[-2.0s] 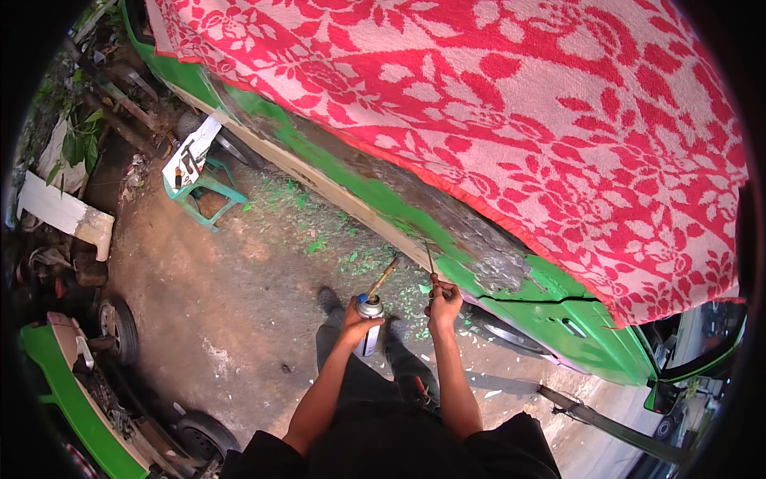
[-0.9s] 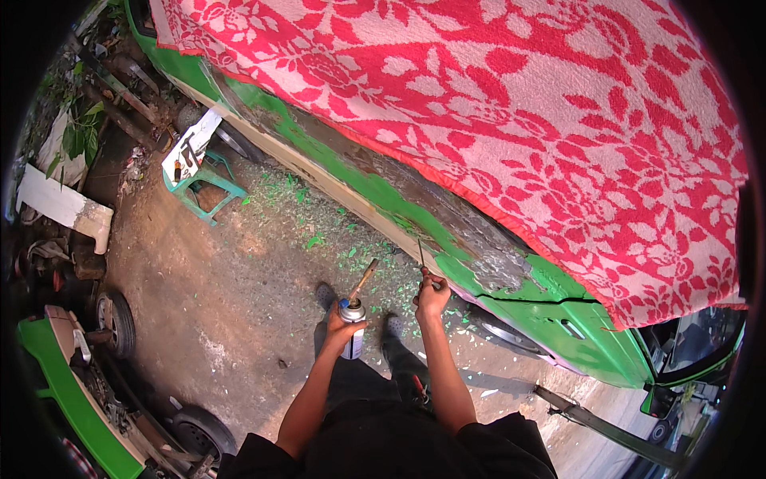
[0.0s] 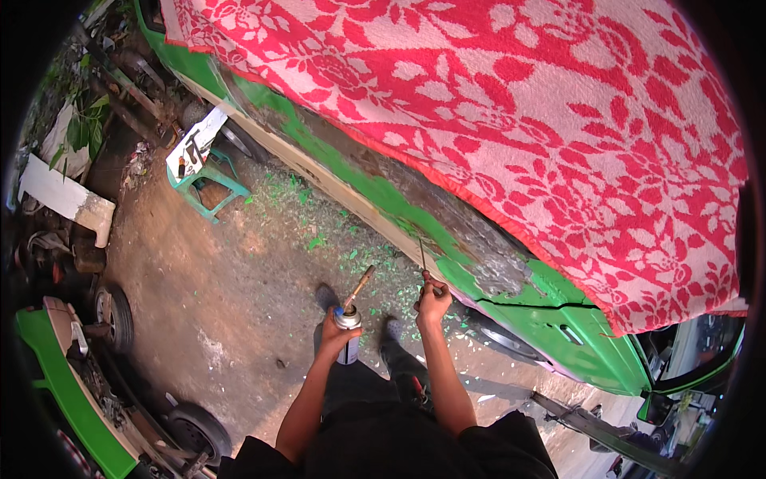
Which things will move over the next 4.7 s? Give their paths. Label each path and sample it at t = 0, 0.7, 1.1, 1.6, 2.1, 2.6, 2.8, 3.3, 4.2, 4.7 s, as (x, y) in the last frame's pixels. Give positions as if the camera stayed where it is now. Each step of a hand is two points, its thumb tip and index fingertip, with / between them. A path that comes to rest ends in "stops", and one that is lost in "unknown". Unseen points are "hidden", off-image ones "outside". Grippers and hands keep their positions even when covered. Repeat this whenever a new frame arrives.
right hand: (428, 283)/(431, 285) (427, 278)/(430, 281) (428, 276)/(431, 279) (428, 274)/(431, 275) (428, 271)/(431, 272) stops

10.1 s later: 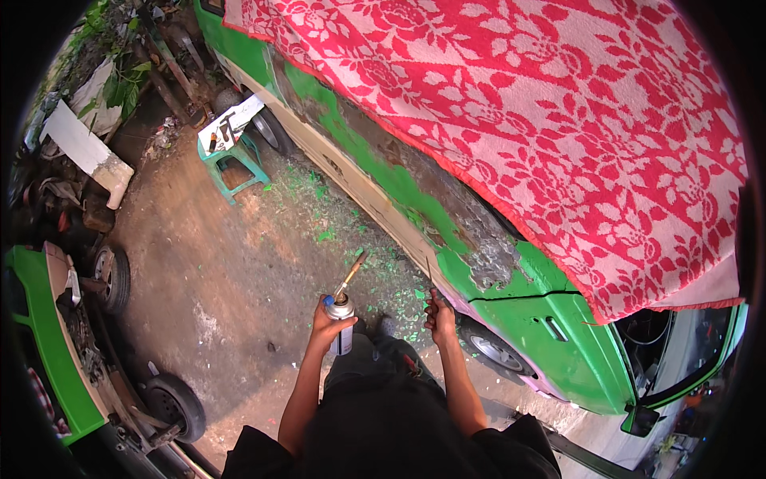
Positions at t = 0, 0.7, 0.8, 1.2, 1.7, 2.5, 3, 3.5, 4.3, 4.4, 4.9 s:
gas canister blowtorch: (340, 307) (349, 310) (351, 309) (381, 312) (390, 309) (389, 301) stops
paint scraper with wooden handle: (432, 289) (440, 279) (439, 275) (444, 274) (445, 270) (429, 262) (441, 271) (442, 263) (438, 266) (438, 266) (434, 259)
left hand: (356, 320)/(342, 302) (365, 326)/(349, 305) (367, 325)/(352, 304) (399, 323)/(381, 307) (405, 321)/(389, 303) (404, 313)/(386, 298) (405, 312)/(389, 297) (411, 306)/(393, 290) (404, 310)/(385, 294) stops
right hand: (434, 299)/(428, 295) (444, 287)/(436, 285) (445, 283)/(437, 278) (444, 282)/(444, 286) (444, 277)/(442, 277) (431, 268)/(426, 271) (442, 275)/(437, 279) (442, 269)/(440, 269) (439, 272)/(434, 272) (440, 270)/(435, 270) (436, 265)/(430, 265)

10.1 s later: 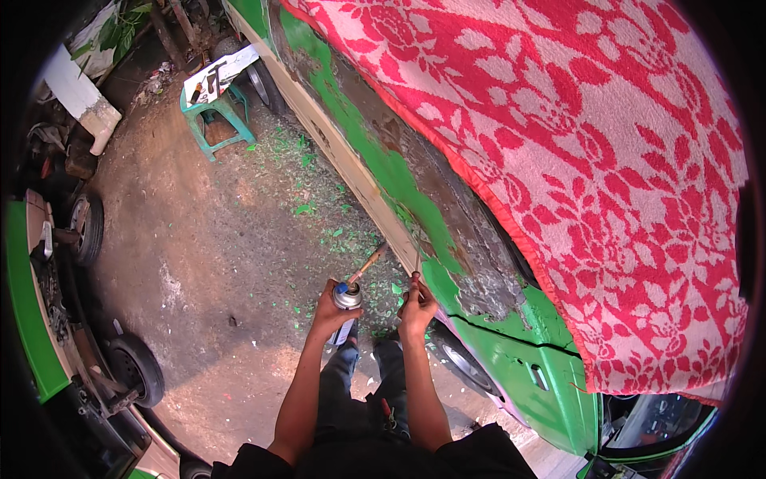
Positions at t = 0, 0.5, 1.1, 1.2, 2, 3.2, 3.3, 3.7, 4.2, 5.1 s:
gas canister blowtorch: (347, 295) (348, 299) (352, 293) (351, 293) (350, 290) (349, 293) (349, 293) (351, 291) (352, 293) (364, 285)
paint scraper with wooden handle: (416, 273) (412, 267) (412, 273) (412, 275) (409, 264) (409, 260) (406, 258) (412, 259) (420, 257) (428, 276)
left hand: (363, 313)/(345, 291) (362, 316)/(345, 294) (367, 310)/(350, 290) (366, 310)/(349, 290) (363, 308)/(348, 286) (364, 312)/(348, 287) (363, 311)/(348, 288) (366, 310)/(348, 288) (367, 310)/(349, 290) (377, 304)/(363, 282)
right hand: (412, 280)/(407, 279) (411, 275)/(405, 276) (410, 279)/(405, 276) (411, 281)/(405, 279) (408, 275)/(405, 279) (409, 270)/(407, 274) (407, 267)/(406, 271) (410, 268)/(411, 273) (421, 268)/(426, 268) (428, 284)/(432, 286)

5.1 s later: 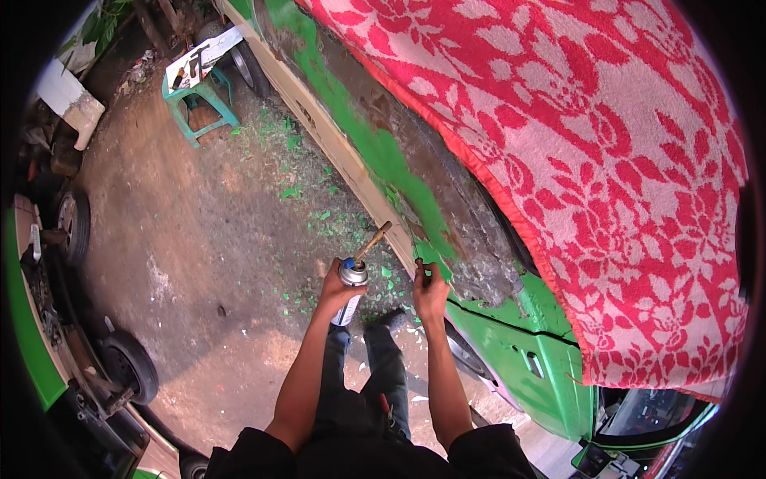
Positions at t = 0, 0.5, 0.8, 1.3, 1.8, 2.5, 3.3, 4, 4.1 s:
gas canister blowtorch: (353, 272) (353, 268) (336, 282) (330, 294) (332, 287) (334, 273) (336, 269) (306, 285) (302, 289)
paint scraper with wooden handle: (419, 261) (416, 263) (411, 258) (403, 251) (404, 249) (399, 250) (398, 252) (394, 246) (389, 240)
left hand: (366, 291)/(352, 268) (368, 286)/(350, 265) (353, 298)/(336, 278) (345, 310)/(329, 288) (348, 304)/(329, 281) (349, 290)/(331, 270) (350, 286)/(333, 266) (324, 297)/(304, 281) (321, 301)/(301, 286)
right hand: (420, 269)/(423, 271) (417, 269)/(419, 273) (411, 264)/(412, 270) (405, 258)/(406, 263) (405, 255)/(405, 261) (400, 260)/(400, 266) (397, 257)/(398, 263) (394, 251)/(394, 257) (393, 250)/(394, 257)

